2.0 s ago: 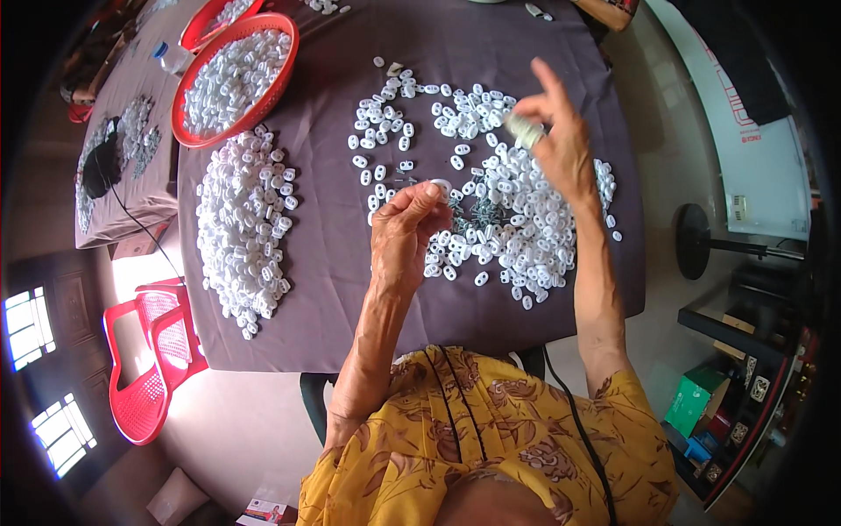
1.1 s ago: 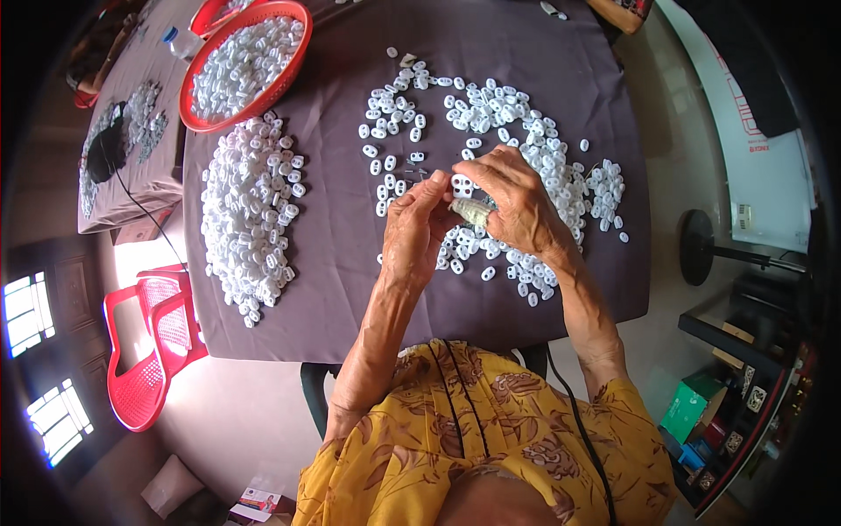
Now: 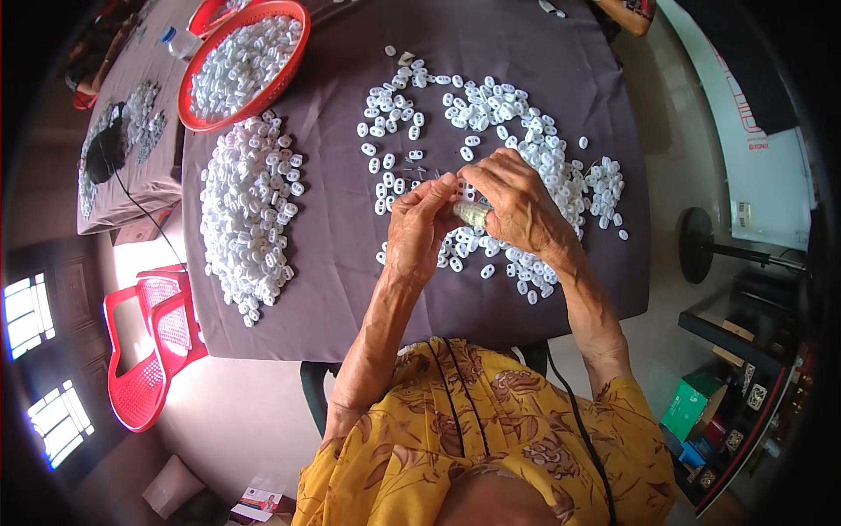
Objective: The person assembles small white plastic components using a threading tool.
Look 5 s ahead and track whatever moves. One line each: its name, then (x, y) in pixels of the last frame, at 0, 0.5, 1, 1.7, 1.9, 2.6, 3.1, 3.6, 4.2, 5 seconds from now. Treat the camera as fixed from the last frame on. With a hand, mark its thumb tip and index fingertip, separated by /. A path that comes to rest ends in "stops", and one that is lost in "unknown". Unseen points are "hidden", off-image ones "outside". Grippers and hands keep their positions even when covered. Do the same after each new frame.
white oval plastic base piece: hidden hidden hidden hidden (474, 198) (345, 221) (288, 222) (292, 233) stops
white oval plastic base piece: (415, 155) (415, 155) (415, 155) (415, 155) (415, 155) (415, 155) (415, 155) (427, 216) (423, 204) (417, 187)
left hand: (450, 178)/(459, 187) (455, 181)/(464, 190) (468, 198)/(475, 206) (471, 205)/(479, 208) (457, 196)/(466, 199) (345, 221)/(344, 214) (298, 228)/(287, 217) (422, 222)/(427, 219) (399, 213)/(404, 214) (414, 190)/(417, 183)
right hand: (487, 200)/(465, 174) (490, 200)/(472, 179) (494, 209)/(491, 204) (497, 214)/(494, 210) (476, 213)/(483, 197) (433, 150)/(430, 151) (445, 169)/(444, 163) (446, 223)/(438, 216) (425, 155)/(420, 155) (445, 170)/(441, 165)

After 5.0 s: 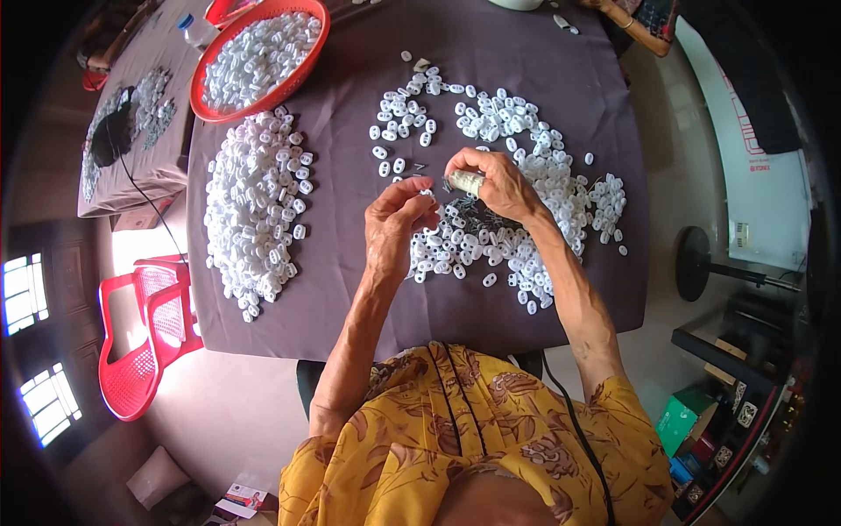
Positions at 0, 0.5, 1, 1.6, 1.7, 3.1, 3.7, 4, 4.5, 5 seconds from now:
white oval plastic base piece: (427, 193) hidden hidden (450, 177) (451, 179) (467, 183) stops
left hand: (423, 196)/(427, 189) (454, 186)/(454, 189) (451, 187)/(449, 185) (443, 169)/(446, 167) (442, 171)/(446, 167) (458, 183)/(464, 174) (463, 192)/(470, 183) (466, 193)/(470, 185) (467, 195)/(470, 182) (462, 187)/(465, 179)
right hand: (454, 179)/(451, 173) (466, 182)/(463, 179) (465, 183)/(463, 178) (484, 172)/(476, 163) (484, 173)/(476, 164) (490, 183)/(482, 179) (499, 186)/(486, 179) (502, 190)/(486, 182) (497, 192)/(484, 182) (493, 188)/(483, 177)

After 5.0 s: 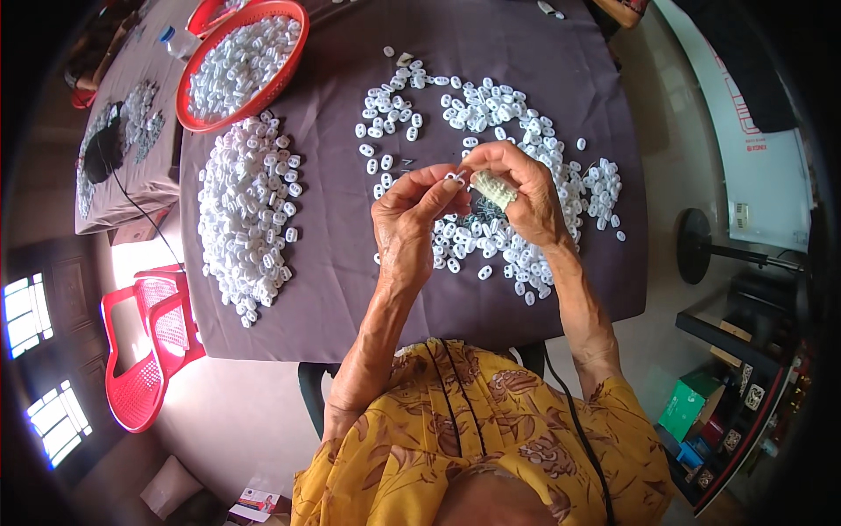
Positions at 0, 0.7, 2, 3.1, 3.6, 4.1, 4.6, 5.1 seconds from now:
white oval plastic base piece: (455, 178) (459, 182) (465, 188) (432, 176) (434, 177) (457, 187) (467, 191) (472, 186)
white two-hole plastic cap: hidden hidden (469, 156) (469, 156) (467, 156) (484, 172) (485, 183) (489, 170)
left hand: (449, 180)/(453, 172) (454, 185)/(455, 175) (460, 189)/(467, 192) (424, 175)/(430, 177) (430, 177)/(436, 176) (453, 184)/(460, 185) (460, 187)/(467, 188) (468, 185)/(475, 186)
right hand: (481, 179)/(471, 169) (477, 178)/(469, 170) (478, 186)/(473, 180) (488, 153)/(478, 145) (474, 152)/(469, 150) (491, 171)/(477, 158) (498, 185)/(481, 170) (512, 178)/(490, 157)

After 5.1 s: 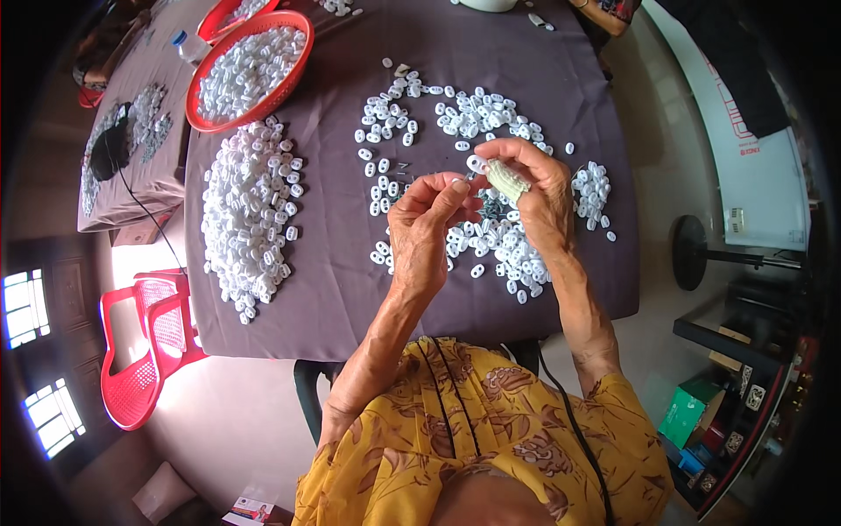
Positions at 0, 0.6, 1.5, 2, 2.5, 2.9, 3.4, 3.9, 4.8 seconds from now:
white two-hole plastic cap: (476, 163) (469, 165) (467, 169) (464, 172) (466, 173) (460, 172) (467, 184) (470, 189) (487, 197)
left hand: (459, 181)/(465, 183) (455, 180)/(462, 182) (457, 179)/(461, 177) (455, 181)/(461, 177) (455, 183)/(460, 178) (448, 176)/(459, 180) (451, 171)/(463, 182) (456, 176)/(464, 189) (455, 179)/(478, 197)
right hand: (500, 175)/(479, 155) (483, 175)/(472, 155) (480, 177)/(469, 161) (480, 180)/(469, 167) (483, 181)/(469, 167) (469, 191)/(461, 158) (483, 193)/(463, 167) (490, 194)/(473, 178) (486, 216)/(492, 189)

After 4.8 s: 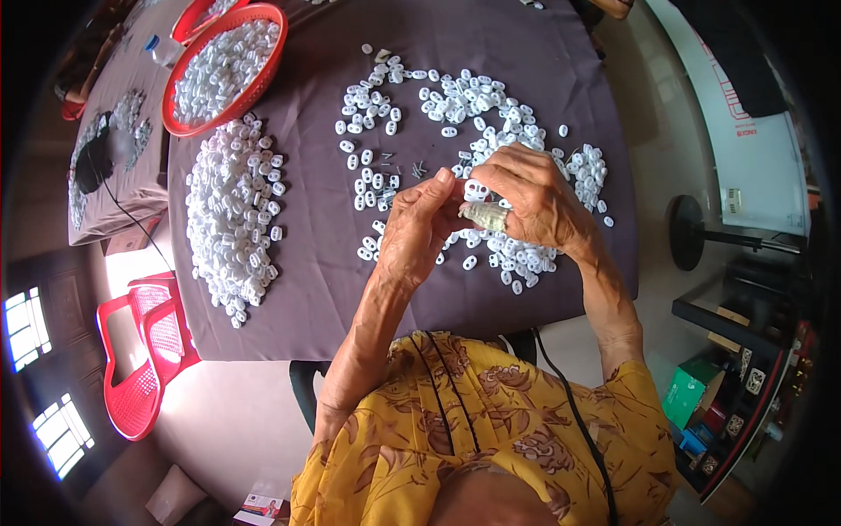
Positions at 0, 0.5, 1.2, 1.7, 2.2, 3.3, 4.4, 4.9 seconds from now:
white two-hole plastic cap: (474, 189) (487, 200) (485, 197) (486, 195) (485, 192) (464, 176) (467, 158) (445, 146)
left hand: (441, 170)/(466, 188) (452, 174)/(476, 197) (465, 181)/(475, 197) (467, 180)/(483, 195) (465, 180)/(481, 193) (462, 185)/(463, 180) (458, 174)/(462, 175) (440, 173)/(445, 177)
right hand: (475, 206)/(480, 178) (489, 217)/(498, 184) (484, 217)/(501, 185) (485, 214)/(503, 189) (489, 212)/(500, 187) (473, 182)/(469, 167) (486, 167)/(469, 152) (459, 149)/(445, 138)

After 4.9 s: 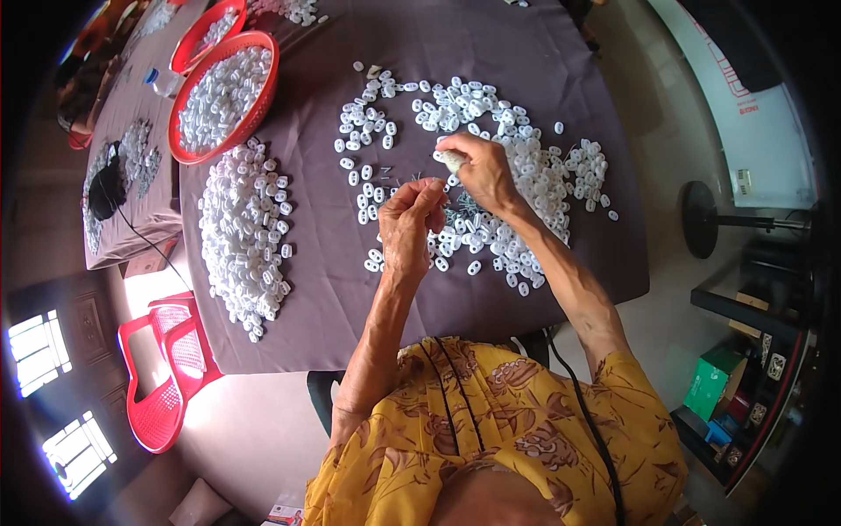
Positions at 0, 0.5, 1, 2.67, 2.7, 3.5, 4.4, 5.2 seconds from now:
white oval plastic base piece: hidden hidden (432, 196) (444, 194) (444, 193) (441, 192) (414, 186) (431, 186)
left hand: (437, 182)/(443, 186) (430, 188)/(435, 193) (436, 190)/(444, 179) (441, 197)/(444, 193) (442, 197)/(444, 193) (442, 197)/(442, 193) (415, 187)/(413, 188) (429, 183)/(427, 185)
right hand: (456, 157)/(441, 147) (438, 184)/(432, 178) (467, 175)/(459, 171) (476, 188)/(459, 181) (475, 188)/(458, 181) (463, 190)/(452, 183) (454, 146)/(446, 142) (453, 131)/(438, 130)

